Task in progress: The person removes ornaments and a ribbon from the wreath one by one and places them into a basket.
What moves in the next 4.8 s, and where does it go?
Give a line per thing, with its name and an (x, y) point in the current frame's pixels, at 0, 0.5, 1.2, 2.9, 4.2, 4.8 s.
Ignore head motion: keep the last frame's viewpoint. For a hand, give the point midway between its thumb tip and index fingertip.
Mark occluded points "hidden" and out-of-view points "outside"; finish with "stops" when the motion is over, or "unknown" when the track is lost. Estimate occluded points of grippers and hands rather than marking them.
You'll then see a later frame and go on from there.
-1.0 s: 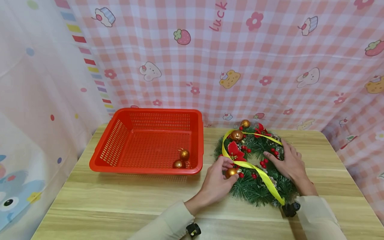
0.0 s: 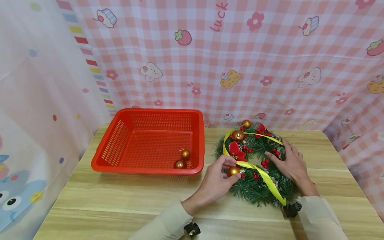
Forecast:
small gold ball ornament: (233, 172) (228, 166) (216, 158) (178, 148) (161, 148) (161, 148)
left hand: (235, 167) (229, 162) (217, 153) (181, 143) (205, 146) (205, 145)

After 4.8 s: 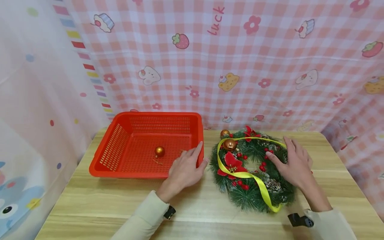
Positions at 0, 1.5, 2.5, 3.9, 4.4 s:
large copper ball ornament: (230, 145) (230, 145) (230, 145) (230, 145) (229, 164)
left hand: (204, 148) (204, 149) (204, 148) (213, 149) (229, 157)
right hand: (272, 143) (269, 151) (269, 153) (262, 147) unknown

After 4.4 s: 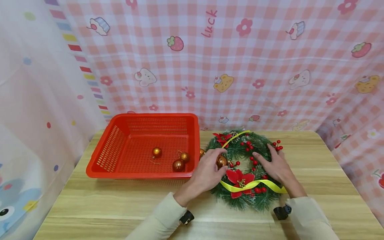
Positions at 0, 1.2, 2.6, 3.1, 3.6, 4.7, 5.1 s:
large copper ball ornament: (221, 162) (224, 161) (235, 158) (238, 157) (237, 154) (218, 145) (204, 142)
left hand: (225, 157) (224, 154) (237, 154) (239, 153) (238, 151) (218, 143) (206, 139)

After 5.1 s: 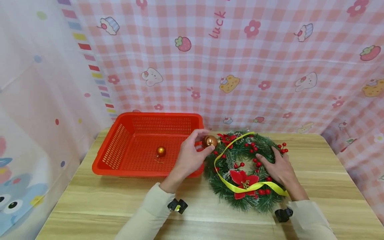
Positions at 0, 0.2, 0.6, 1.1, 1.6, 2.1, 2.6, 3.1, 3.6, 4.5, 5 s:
large copper ball ornament: (210, 142) (204, 142) (190, 142) (171, 146) (164, 147) (169, 165) stops
left hand: (211, 139) (204, 139) (191, 139) (173, 143) (166, 143) (167, 142) (191, 144) (204, 149) (205, 148) unknown

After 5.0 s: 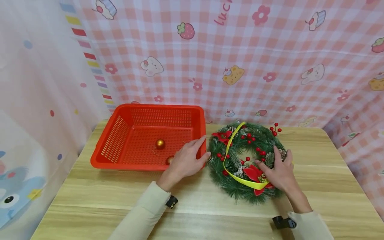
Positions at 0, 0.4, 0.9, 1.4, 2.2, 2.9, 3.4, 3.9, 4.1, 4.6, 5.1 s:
left hand: (207, 143) (206, 143) (206, 143) (206, 142) (207, 143) (209, 145) (221, 154) (231, 167) (228, 167) (221, 167) (218, 167)
right hand: (262, 151) (263, 148) (272, 148) (267, 146) (264, 140) stops

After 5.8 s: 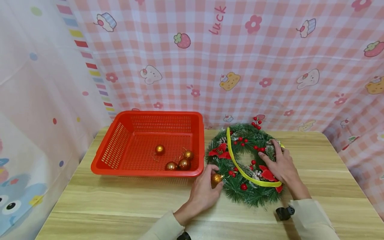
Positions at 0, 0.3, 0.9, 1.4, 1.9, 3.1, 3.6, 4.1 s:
textured gold ball ornament: (216, 179) (217, 177) (219, 176) (223, 175) (224, 171) (200, 153) (181, 147) (166, 147)
left hand: (220, 173) (222, 174) (224, 172) (230, 172) (230, 167) (205, 150) (186, 145) (172, 144)

